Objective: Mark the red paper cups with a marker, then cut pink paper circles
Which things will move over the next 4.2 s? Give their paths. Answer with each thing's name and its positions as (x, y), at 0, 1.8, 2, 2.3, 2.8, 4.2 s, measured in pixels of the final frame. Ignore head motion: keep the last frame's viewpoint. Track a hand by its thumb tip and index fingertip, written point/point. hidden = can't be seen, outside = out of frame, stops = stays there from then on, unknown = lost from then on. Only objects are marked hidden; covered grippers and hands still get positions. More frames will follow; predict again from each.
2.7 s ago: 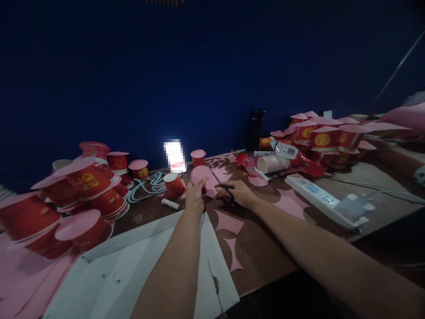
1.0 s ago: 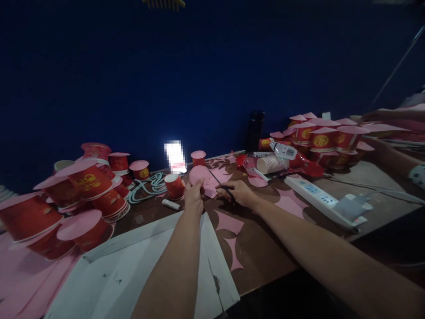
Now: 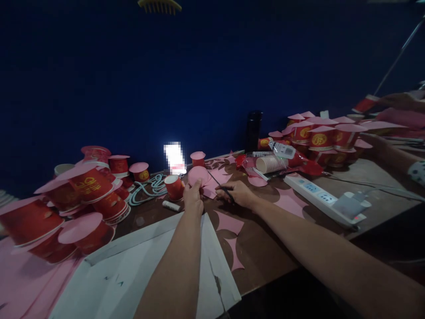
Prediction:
left hand: (202, 177)/(197, 180) (211, 178)/(204, 177) (211, 179)/(205, 176) (211, 179)/(205, 176) (209, 178)/(204, 177) (208, 179)/(202, 179)

